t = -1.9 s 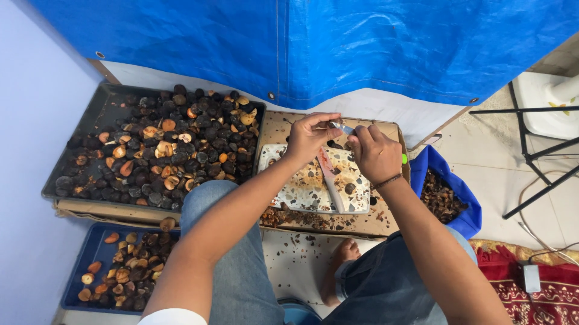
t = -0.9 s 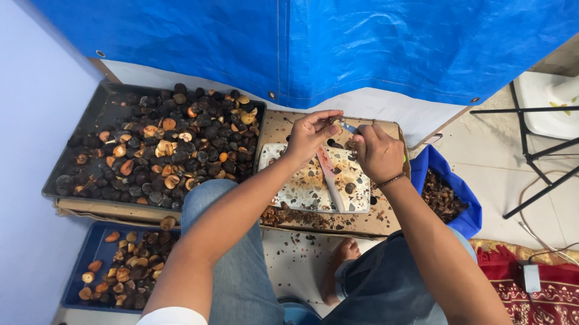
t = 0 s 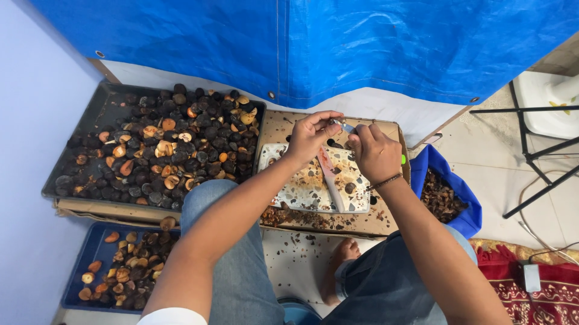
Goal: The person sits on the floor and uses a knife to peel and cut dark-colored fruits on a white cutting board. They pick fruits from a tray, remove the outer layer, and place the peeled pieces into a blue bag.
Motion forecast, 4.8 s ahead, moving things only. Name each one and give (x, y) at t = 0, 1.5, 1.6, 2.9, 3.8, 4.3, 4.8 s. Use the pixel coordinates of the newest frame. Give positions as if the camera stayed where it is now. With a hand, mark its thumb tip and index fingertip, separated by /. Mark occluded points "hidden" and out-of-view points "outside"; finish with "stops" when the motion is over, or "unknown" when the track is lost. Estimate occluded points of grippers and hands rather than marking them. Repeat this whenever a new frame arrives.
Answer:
small knife with green handle: (349, 128) (360, 127) (366, 137) (373, 139) (351, 128) stops
small dark-skinned fruit piece: (334, 122) (344, 129) (347, 130) (350, 133) (341, 121) (341, 125) (332, 120)
left hand: (342, 125)/(340, 113) (344, 134)/(345, 114) (345, 137)/(347, 118) (347, 141)/(349, 123) (338, 124)/(343, 107) (342, 134)/(342, 115) (346, 132)/(340, 110)
right hand: (350, 135)/(359, 131) (350, 136)/(357, 127) (349, 134)/(358, 125) (366, 134)/(364, 127) (353, 136)/(358, 126) stops

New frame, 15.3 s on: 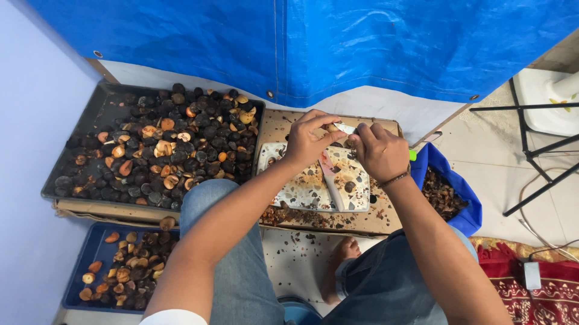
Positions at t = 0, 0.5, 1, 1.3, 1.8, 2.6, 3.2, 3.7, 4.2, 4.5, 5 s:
left hand: (344, 134)/(337, 119) (343, 135)/(337, 116) (343, 133)/(337, 118) (345, 136)/(338, 117) (344, 133)/(335, 104) (345, 132)/(336, 106) (345, 132)/(343, 113) stops
right hand: (354, 136)/(362, 131) (352, 137)/(360, 133) (352, 136)/(360, 132) (353, 134)/(360, 130) (353, 134)/(352, 112) (352, 139)/(357, 128) stops

